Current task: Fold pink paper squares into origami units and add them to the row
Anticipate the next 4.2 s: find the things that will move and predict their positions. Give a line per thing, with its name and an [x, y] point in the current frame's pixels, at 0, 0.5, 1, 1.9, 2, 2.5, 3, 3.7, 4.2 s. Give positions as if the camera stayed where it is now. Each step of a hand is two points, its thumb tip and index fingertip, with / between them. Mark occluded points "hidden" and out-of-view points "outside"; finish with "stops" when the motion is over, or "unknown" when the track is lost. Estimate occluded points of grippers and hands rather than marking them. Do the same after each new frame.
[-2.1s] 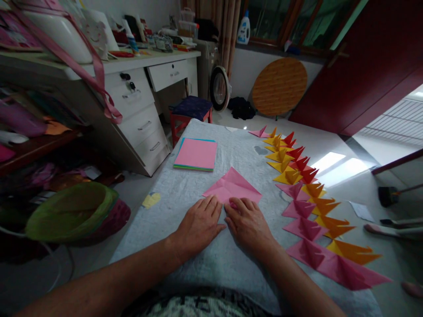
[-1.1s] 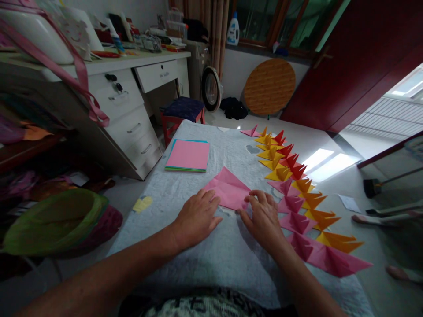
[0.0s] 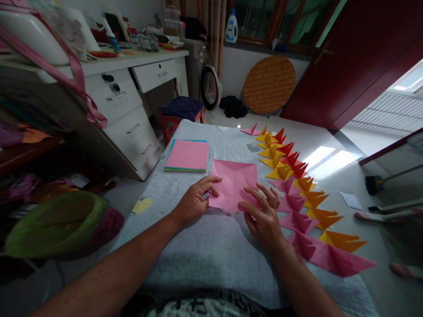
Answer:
left hand: [210, 197]/[217, 198] [214, 206]/[219, 206] [207, 199]/[209, 202] [205, 192]/[205, 197] [205, 192]/[205, 197] [212, 198]/[217, 196] [220, 213]/[226, 207] [219, 216]/[224, 211] [218, 214]/[226, 205]
right hand: [248, 209]/[239, 208] [233, 211]/[228, 215] [228, 213]/[223, 212] [235, 201]/[236, 205] [236, 200]/[237, 207] [235, 199]/[240, 207] [236, 200]/[239, 206] [236, 200]/[240, 207] [238, 197]/[240, 206]

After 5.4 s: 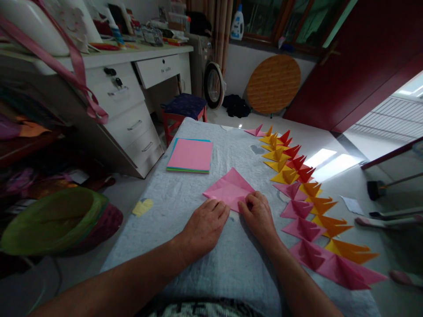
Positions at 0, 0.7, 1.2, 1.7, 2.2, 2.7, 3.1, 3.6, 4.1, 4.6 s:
left hand: [220, 218]/[229, 210] [221, 219]/[227, 211] [221, 220]/[228, 212] [221, 219]/[231, 208] [233, 231]/[233, 208] [233, 232]/[234, 207] [232, 233]/[231, 211] [227, 227]/[225, 208] [207, 207]/[210, 206] [195, 201]/[198, 203]
right hand: [242, 200]/[244, 209] [242, 210]/[239, 210] [241, 205]/[242, 211] [242, 200]/[244, 207] [243, 199]/[244, 205] [248, 199]/[248, 200] [234, 216]/[224, 210] [233, 217]/[223, 210] [227, 216]/[221, 207] [227, 216]/[222, 207]

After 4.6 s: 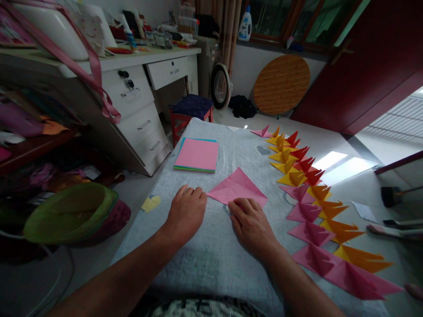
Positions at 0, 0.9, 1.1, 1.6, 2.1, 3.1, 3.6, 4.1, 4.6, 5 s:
left hand: [201, 200]/[203, 202] [207, 196]/[210, 197] [209, 196]/[210, 198] [209, 195]/[209, 197] [204, 191]/[205, 195] [222, 231]/[221, 204] [215, 227]/[218, 200] [205, 206]/[206, 187] [205, 206]/[211, 199] [207, 209]/[212, 197]
right hand: [232, 216]/[227, 206] [237, 211]/[232, 205] [244, 204]/[245, 191] [247, 202]/[247, 198] stops

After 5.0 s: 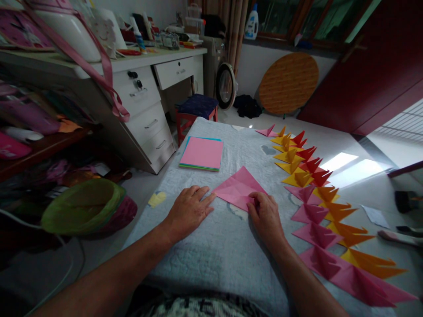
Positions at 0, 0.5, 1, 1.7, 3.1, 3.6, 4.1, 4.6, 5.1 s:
left hand: [210, 207]/[216, 195] [213, 210]/[215, 194] [211, 210]/[210, 191] [220, 218]/[220, 195] [214, 192]/[212, 192] [209, 191]/[211, 190] [224, 227]/[227, 207] [220, 226]/[220, 200] [221, 218]/[222, 201]

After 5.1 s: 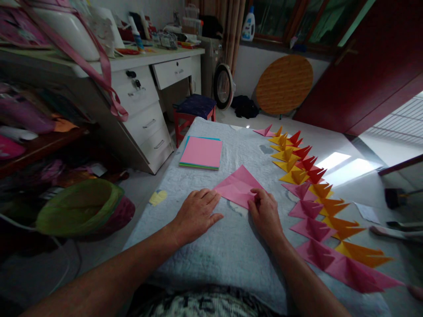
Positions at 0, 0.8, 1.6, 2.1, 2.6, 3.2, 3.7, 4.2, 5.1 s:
creased pink paper square: [241, 187] [242, 187] [242, 188] [243, 189] [242, 187] [241, 183] [247, 180] [245, 180] [249, 183]
left hand: [222, 215]/[222, 198] [221, 213]/[220, 197] [218, 212]/[223, 199] [217, 211]/[219, 196] [234, 209]/[239, 192] [225, 192]/[228, 197] [229, 195]/[233, 202] [218, 186]/[223, 190] [224, 194]/[228, 189]
right hand: [251, 199]/[249, 193] [225, 212]/[220, 201] [249, 222]/[242, 211] [260, 228]/[254, 219] [255, 201]/[257, 186] [262, 212]/[264, 183] [266, 192]/[258, 186] [264, 193]/[257, 190] [256, 203]/[253, 190]

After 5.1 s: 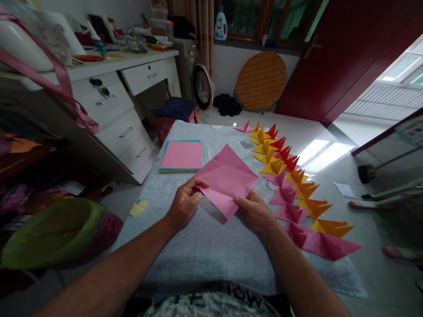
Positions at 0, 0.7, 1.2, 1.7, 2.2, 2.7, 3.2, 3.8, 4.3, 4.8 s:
creased pink paper square: [226, 180] [221, 189] [224, 187] [219, 202] [220, 195] [221, 198] [221, 195] stops
left hand: [202, 194]/[207, 189] [208, 186]/[200, 169] [199, 187]/[202, 187] [206, 204]/[221, 199] [211, 206]/[220, 205] [212, 210]/[212, 216] [215, 200]/[216, 200] [208, 196]/[214, 188] stops
right hand: [233, 197]/[232, 186] [243, 189]/[245, 188] [250, 194]/[239, 185] [231, 210]/[222, 192] [233, 213]/[221, 202] [241, 214]/[233, 214] [235, 198]/[233, 196] [234, 196]/[231, 198] [233, 194]/[230, 196] [233, 194]/[229, 195]

